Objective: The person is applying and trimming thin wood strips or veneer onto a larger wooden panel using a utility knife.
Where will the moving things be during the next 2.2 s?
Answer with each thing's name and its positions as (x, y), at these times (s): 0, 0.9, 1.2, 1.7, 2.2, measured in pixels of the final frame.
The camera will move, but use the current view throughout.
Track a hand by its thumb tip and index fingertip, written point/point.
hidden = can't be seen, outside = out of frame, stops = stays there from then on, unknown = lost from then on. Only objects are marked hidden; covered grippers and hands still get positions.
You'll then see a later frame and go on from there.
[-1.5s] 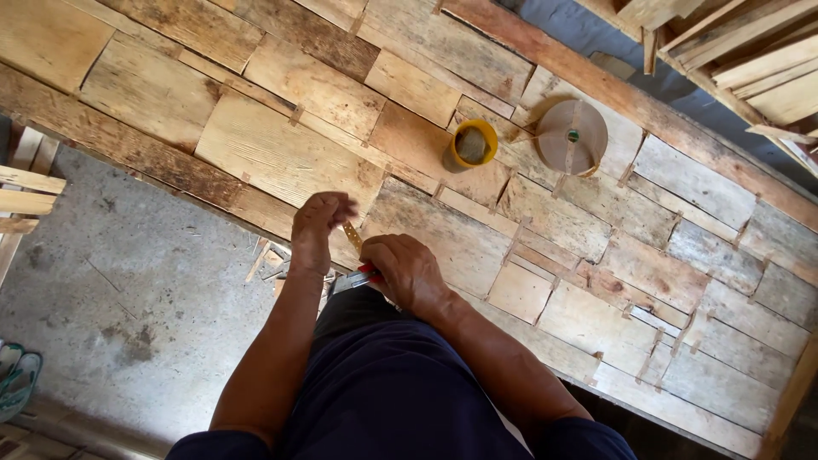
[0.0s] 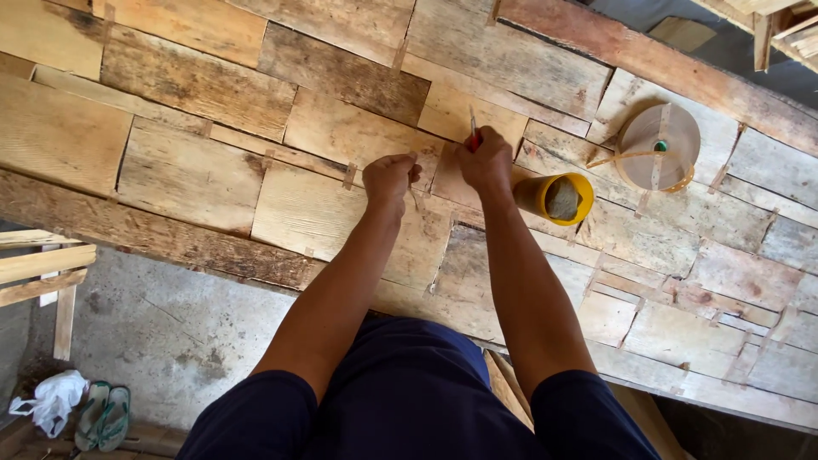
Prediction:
short strip of brown tape: (414, 197) (438, 154) (439, 148) (439, 149) (440, 164)
left hand: (414, 152)/(416, 157) (439, 145)/(441, 148) (439, 141)/(442, 140) (441, 146)/(444, 146) (440, 150)/(441, 152)
right hand: (457, 145)/(474, 146) (448, 149)/(470, 149) (449, 147)/(469, 149) (457, 143)/(471, 147) (450, 129)/(473, 129)

